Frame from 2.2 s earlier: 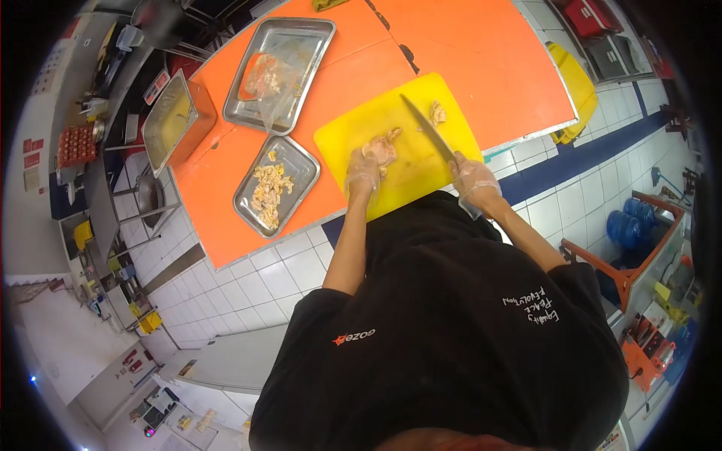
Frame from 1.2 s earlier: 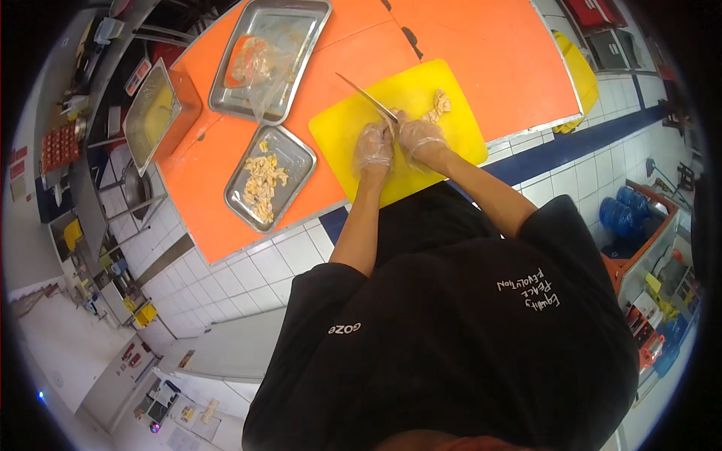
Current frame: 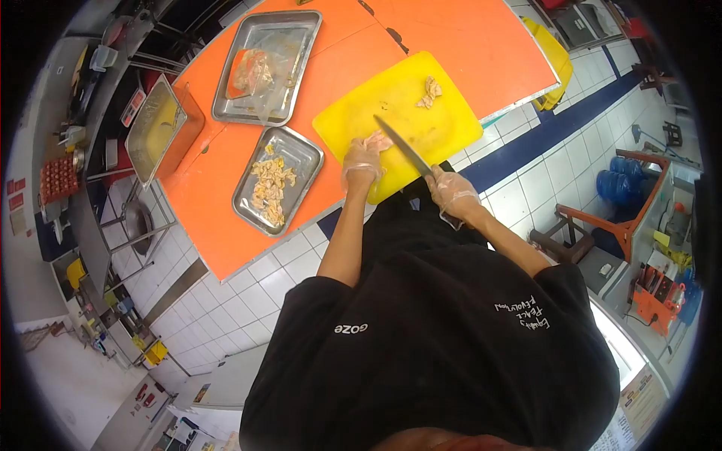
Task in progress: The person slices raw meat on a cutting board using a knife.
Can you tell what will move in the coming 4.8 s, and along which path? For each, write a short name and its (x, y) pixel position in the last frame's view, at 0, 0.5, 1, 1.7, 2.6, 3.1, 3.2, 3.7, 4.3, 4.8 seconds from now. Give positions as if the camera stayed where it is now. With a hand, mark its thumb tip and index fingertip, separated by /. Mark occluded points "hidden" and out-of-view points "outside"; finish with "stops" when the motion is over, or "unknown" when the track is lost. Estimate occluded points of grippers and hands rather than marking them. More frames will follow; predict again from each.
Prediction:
large kitchen knife: (411, 154) (430, 142) (413, 147) (423, 142) (432, 158) (429, 174) (430, 176) (431, 178) (451, 165) (450, 160)
large piece of raw chicken: (377, 143) (378, 146) (378, 143) (378, 139) (395, 137) (390, 133) (390, 133) (391, 135) (393, 127) (395, 117)
left hand: (373, 143)/(368, 147) (375, 146)/(366, 144) (376, 147)/(369, 143) (375, 142)/(370, 137) (397, 151)/(399, 141) (393, 146)/(384, 129) (395, 146)/(386, 129) (391, 148)/(387, 140) (392, 126)/(390, 129) (376, 111)/(377, 105)
right hand: (430, 175)/(436, 175) (440, 163)/(447, 165) (429, 165)/(436, 165) (437, 162)/(445, 163) (445, 181)/(453, 180) (445, 197)/(452, 196) (446, 199)/(453, 198) (446, 201)/(454, 200) (456, 185)/(462, 193) (457, 182)/(463, 183)

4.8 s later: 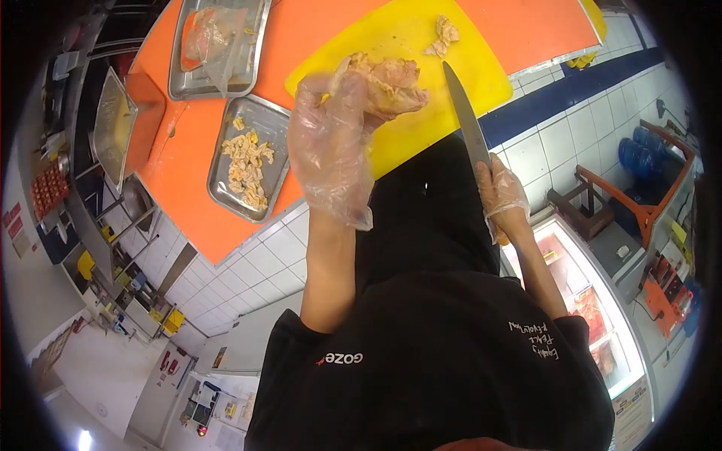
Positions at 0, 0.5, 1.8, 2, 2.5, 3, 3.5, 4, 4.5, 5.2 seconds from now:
large kitchen knife: (470, 129) (471, 131) (467, 134) (453, 132) (436, 113) (371, 81) (414, 119) (426, 106) (434, 100) (403, 120)
large piece of raw chicken: (387, 88) (386, 99) (404, 100) (382, 109) (380, 112) (378, 111) (369, 107) (361, 109) (381, 96) (375, 101)
small cut chicken piece: hidden hidden hidden hidden hidden hidden (369, 74) (388, 55) (394, 48) (394, 47)
left hand: (350, 81)/(355, 67) (338, 90)/(342, 67) (404, 87)/(392, 84) (392, 84)/(384, 85) (372, 95)/(368, 89) (373, 101)/(370, 93) (359, 92)/(345, 88) (361, 94)/(352, 98) (383, 95)/(379, 92) (371, 110)/(363, 104)
right hand: (480, 162)/(487, 158) (479, 163)/(485, 160) (476, 165)/(481, 162) (469, 160)/(474, 161) (454, 146)/(460, 147) (400, 108)/(405, 106) (443, 155)/(448, 154) (444, 136)/(454, 136) (453, 137)/(459, 135) (434, 155)/(438, 154)

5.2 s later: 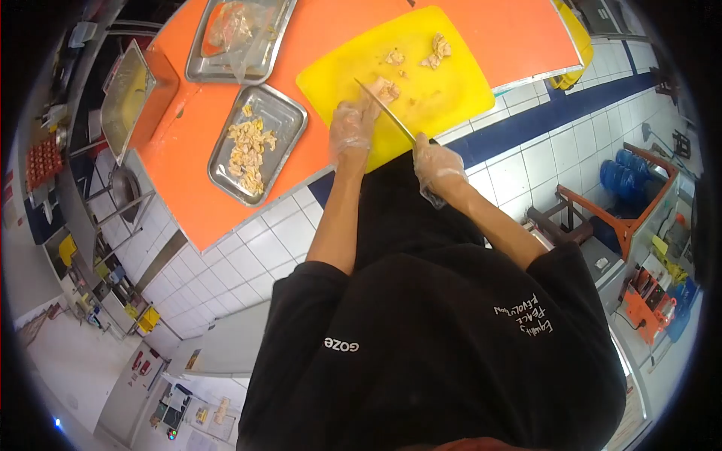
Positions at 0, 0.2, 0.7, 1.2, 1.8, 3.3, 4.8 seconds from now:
large kitchen knife: (396, 120) (364, 89) (409, 132) (401, 122) (417, 125) (423, 122) (416, 126)
large piece of raw chicken: (373, 100) (367, 97) (371, 109) (348, 109) (370, 93) (353, 113) (351, 114)
left hand: (369, 107)/(363, 102) (374, 110)/(367, 103) (367, 108)/(366, 104) (353, 103)/(349, 97) (376, 100)/(365, 90) (384, 117)/(392, 101) (384, 119)/(380, 115)
right hand: (422, 151)/(425, 152) (392, 121)/(394, 114) (434, 165)/(437, 158) (426, 154)/(430, 147) (435, 155)/(441, 153) (443, 155)/(448, 154) (446, 153)/(451, 152)

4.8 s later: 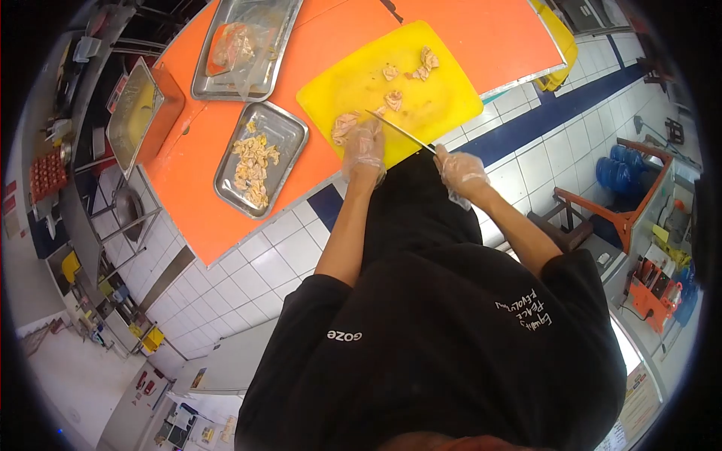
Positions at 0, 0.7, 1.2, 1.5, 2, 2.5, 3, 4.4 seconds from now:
large kitchen knife: (410, 135) (414, 114) (400, 131) (395, 130) (356, 106) (371, 115) (397, 118) (393, 116)
large piece of raw chicken: (349, 126) (349, 120) (364, 125) (359, 121) (357, 120) (355, 123) (362, 116) (359, 116)
cut chicken chunk: (394, 100) (405, 80) stops
left hand: (379, 130)/(375, 127) (360, 122)/(350, 123) (370, 128)/(353, 120) (368, 117)/(358, 118) (363, 121)/(361, 122) (349, 113)/(346, 117) (353, 110)/(348, 111) (372, 126)/(370, 123)
right hand: (440, 159)/(445, 158) (427, 136)/(431, 135) (420, 154)/(427, 155) (419, 156)/(427, 154) (383, 128)/(387, 128) (397, 139)/(399, 134) (423, 141)/(427, 142) (418, 142)/(421, 138)

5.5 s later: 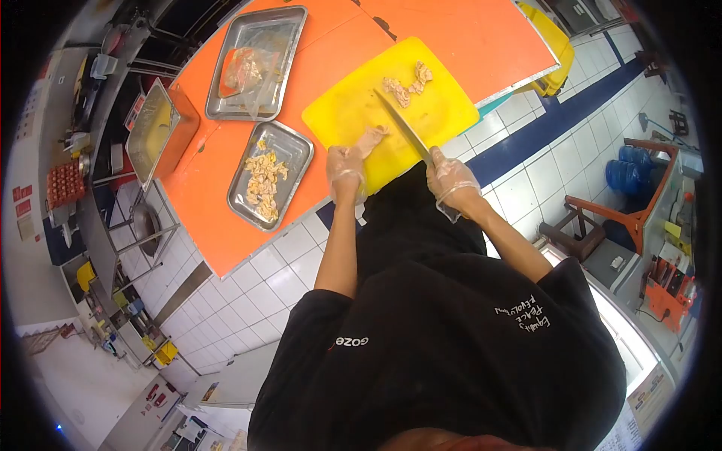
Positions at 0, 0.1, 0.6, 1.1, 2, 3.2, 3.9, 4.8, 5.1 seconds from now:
large kitchen knife: (411, 135) (404, 143) (405, 131) (361, 105) (406, 125) (341, 120) (349, 124) (406, 127) (407, 126)
large piece of raw chicken: (368, 142) (366, 145) (374, 136) (373, 135) (377, 133) (359, 141) (357, 140) (365, 153) (356, 151)
left hand: (355, 150)/(347, 153) (353, 154)/(344, 155) (370, 142)/(367, 136) (380, 143)/(383, 134) (378, 136)/(376, 128) (368, 156)/(366, 154) (365, 152)/(360, 149) (368, 150)/(362, 159) (362, 150)/(361, 155)
right hand: (432, 165)/(436, 162) (428, 173)/(430, 165) (430, 161)/(434, 159) (386, 132)/(389, 130) (428, 154)/(437, 155) (368, 141)/(371, 135) (373, 143)/(380, 138) (425, 150)/(435, 150) (424, 149)/(434, 150)

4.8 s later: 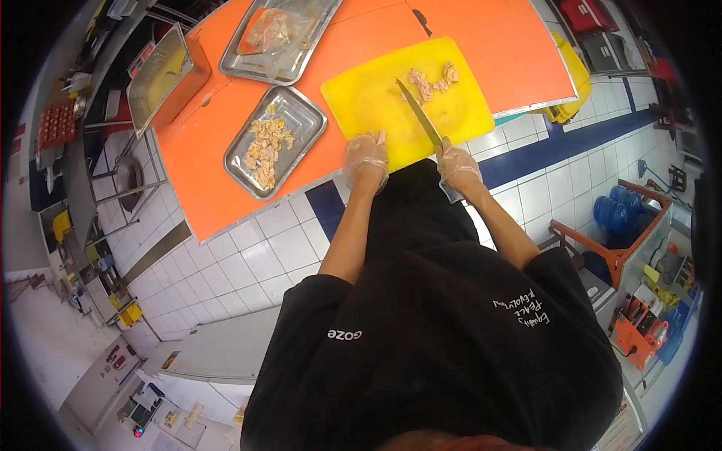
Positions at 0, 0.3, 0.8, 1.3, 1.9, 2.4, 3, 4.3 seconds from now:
large kitchen knife: (424, 121) (425, 120) (424, 119) (426, 121) (407, 148) (398, 149) (394, 143) (405, 141)
large piece of raw chicken: (379, 138) (370, 133) (367, 128) (369, 129) (378, 140) (377, 131) stops
left hand: (383, 135)/(374, 143) (377, 134)/(375, 139) (371, 125)/(374, 129) (367, 122)/(381, 130) (383, 132)/(371, 148) (374, 134)/(367, 133) (373, 133)/(366, 135) (380, 126)/(367, 133)
right hand: (438, 146)/(447, 149) (438, 146)/(446, 149) (439, 146)/(445, 150) (438, 145)/(446, 148) (426, 172)/(433, 172) (421, 171)/(429, 172) (417, 172)/(423, 172) (423, 165)/(430, 167)

